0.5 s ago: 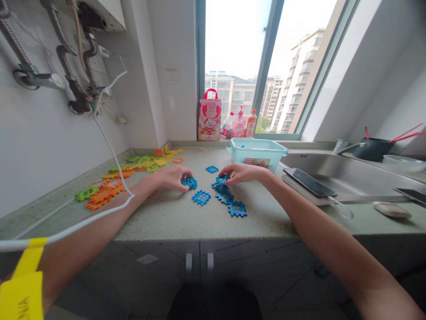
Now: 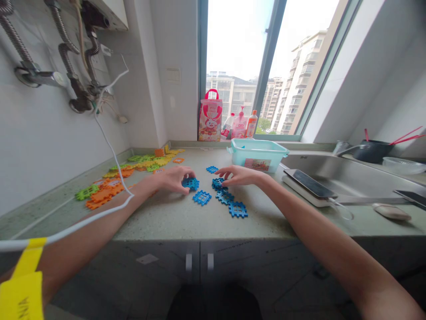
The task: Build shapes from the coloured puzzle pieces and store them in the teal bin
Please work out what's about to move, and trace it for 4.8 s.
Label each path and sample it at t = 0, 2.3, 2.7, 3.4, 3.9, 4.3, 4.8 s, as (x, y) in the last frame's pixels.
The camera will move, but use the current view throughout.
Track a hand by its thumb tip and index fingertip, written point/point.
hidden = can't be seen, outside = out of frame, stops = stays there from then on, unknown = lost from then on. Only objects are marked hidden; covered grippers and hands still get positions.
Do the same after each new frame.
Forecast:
stack of blue puzzle pieces: (190, 184) (197, 188) (198, 187) (201, 195) (195, 183) (193, 177) (192, 175)
blue square puzzle piece: (212, 169) (212, 169) (212, 169) (212, 169) (223, 171) (224, 167) hidden
left hand: (187, 190)/(195, 181) (193, 194)/(200, 186) (193, 196)/(202, 186) (201, 206)/(205, 192) (198, 191)/(196, 182) (198, 184)/(192, 177) (198, 182)/(191, 175)
right hand: (224, 184)/(215, 176) (287, 176)/(302, 171) (292, 152)/(305, 140) (217, 173)/(209, 168) (220, 176)/(218, 174) (221, 171)/(220, 167) (216, 186)/(217, 182)

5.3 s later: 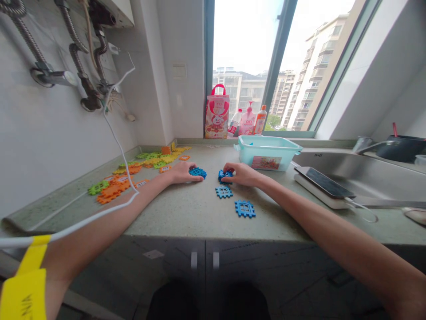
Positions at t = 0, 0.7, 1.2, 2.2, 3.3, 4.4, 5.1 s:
stack of blue puzzle pieces: (198, 172) (197, 173) (197, 173) (202, 175) (206, 172) (210, 175) (213, 176)
light blue square puzzle piece: (224, 191) (224, 191) (224, 191) (224, 191) (224, 191) (222, 176) hidden
left hand: (203, 180)/(196, 173) (202, 180)/(196, 173) (197, 181)/(196, 171) (203, 181)/(204, 164) (205, 181)/(205, 154) (209, 185)/(209, 156) (210, 186)/(212, 157)
right hand: (221, 181)/(223, 175) (226, 184)/(223, 176) (230, 183)/(226, 175) (225, 177)/(222, 168) (223, 187)/(222, 181) (224, 182)/(219, 174) (222, 178)/(220, 173)

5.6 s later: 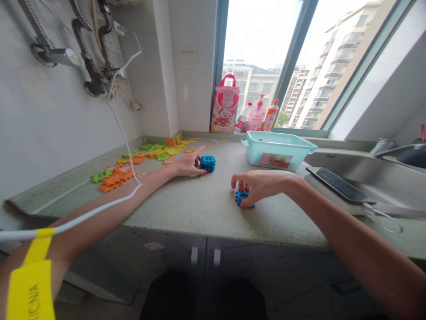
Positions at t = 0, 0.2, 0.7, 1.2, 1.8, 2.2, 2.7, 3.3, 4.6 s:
stack of blue puzzle pieces: (208, 164) (211, 167) (221, 177) (217, 172) (220, 173) (221, 173) (220, 170) (221, 167) (236, 146)
blue window puzzle piece: (244, 199) (232, 184) (223, 168) hidden hidden hidden hidden hidden hidden
left hand: (205, 173)/(205, 147) (209, 176)/(209, 148) (217, 186)/(223, 155) (213, 182)/(217, 152) (216, 183)/(219, 152) (216, 183)/(218, 150) (216, 182)/(215, 149) (216, 179)/(216, 144) (214, 184)/(216, 151)
right hand: (242, 208)/(233, 192) (233, 192)/(225, 180) (224, 172)/(221, 166) (226, 170)/(224, 165) (222, 186)/(219, 154) (224, 184)/(218, 156) (224, 182)/(219, 154) (224, 180)/(220, 151) (237, 157)/(243, 131)

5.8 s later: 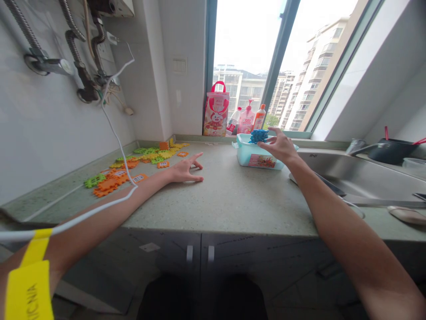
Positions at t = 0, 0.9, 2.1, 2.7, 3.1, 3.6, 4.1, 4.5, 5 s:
stack of blue puzzle pieces: (259, 137) (251, 142) stops
yellow puzzle piece: hidden hidden hidden hidden (192, 163) (193, 163) (199, 164) (205, 165) (205, 165)
yellow puzzle piece: hidden hidden hidden hidden hidden (183, 162) (189, 165) (193, 166) (195, 166)
green puzzle piece: hidden hidden hidden hidden hidden (173, 166) (179, 162) (181, 162) (175, 161)
orange puzzle piece with white centre: (163, 164) (163, 164) hidden (175, 170) (179, 173) (178, 175) (178, 175) (178, 175) hidden
right hand: (257, 143)/(267, 129) (257, 141)/(256, 131) (239, 159)/(233, 157) (239, 161)/(233, 161) (238, 164)/(233, 164) (236, 167)/(232, 167) (236, 169)/(232, 170) (236, 170)/(232, 171) (233, 171)/(229, 171)

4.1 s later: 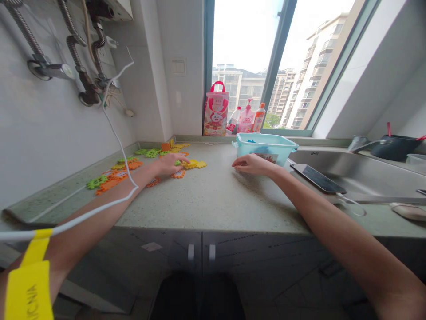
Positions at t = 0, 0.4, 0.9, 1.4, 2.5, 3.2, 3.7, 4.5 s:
yellow puzzle piece: (199, 164) (205, 165) (205, 165) (213, 170) (215, 175) (217, 171) (220, 172) (220, 166)
yellow puzzle piece: (190, 165) (193, 166) (196, 167) (208, 174) (206, 177) (206, 177) (202, 173) (208, 175)
green puzzle piece: (180, 163) (181, 162) (175, 161) (169, 160) stops
left hand: (183, 168)/(189, 164) (186, 170)/(189, 160) (190, 169)/(195, 165) (204, 177)/(210, 173) (206, 182)/(210, 178) (202, 182)/(207, 176) (200, 177)/(203, 172) (205, 181)/(209, 170)
right hand: (236, 169)/(232, 170) (236, 169)/(232, 170) (233, 171)/(229, 171) (215, 178)/(209, 169) (222, 178)/(222, 176) (218, 172)/(220, 168) (223, 177)/(223, 174) (222, 172)/(219, 167)

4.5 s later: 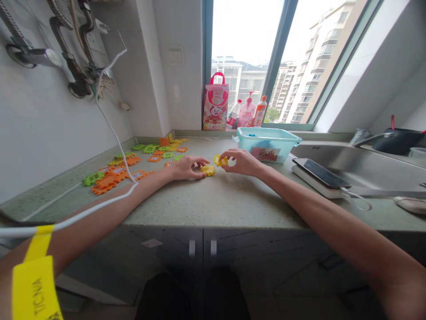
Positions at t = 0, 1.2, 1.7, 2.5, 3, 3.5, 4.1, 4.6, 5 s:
yellow puzzle piece: (220, 161) (211, 171) (211, 171) (215, 170) (216, 157) (210, 169) (220, 166) stops
yellow puzzle piece: hidden hidden hidden (201, 160) (205, 173) (205, 173) hidden hidden hidden
right hand: (223, 167)/(219, 162) (214, 178)/(211, 172) (216, 178)/(213, 170) (215, 176)/(214, 168) (217, 163)/(218, 156) (209, 176)/(211, 168) (221, 174)/(219, 166) stops

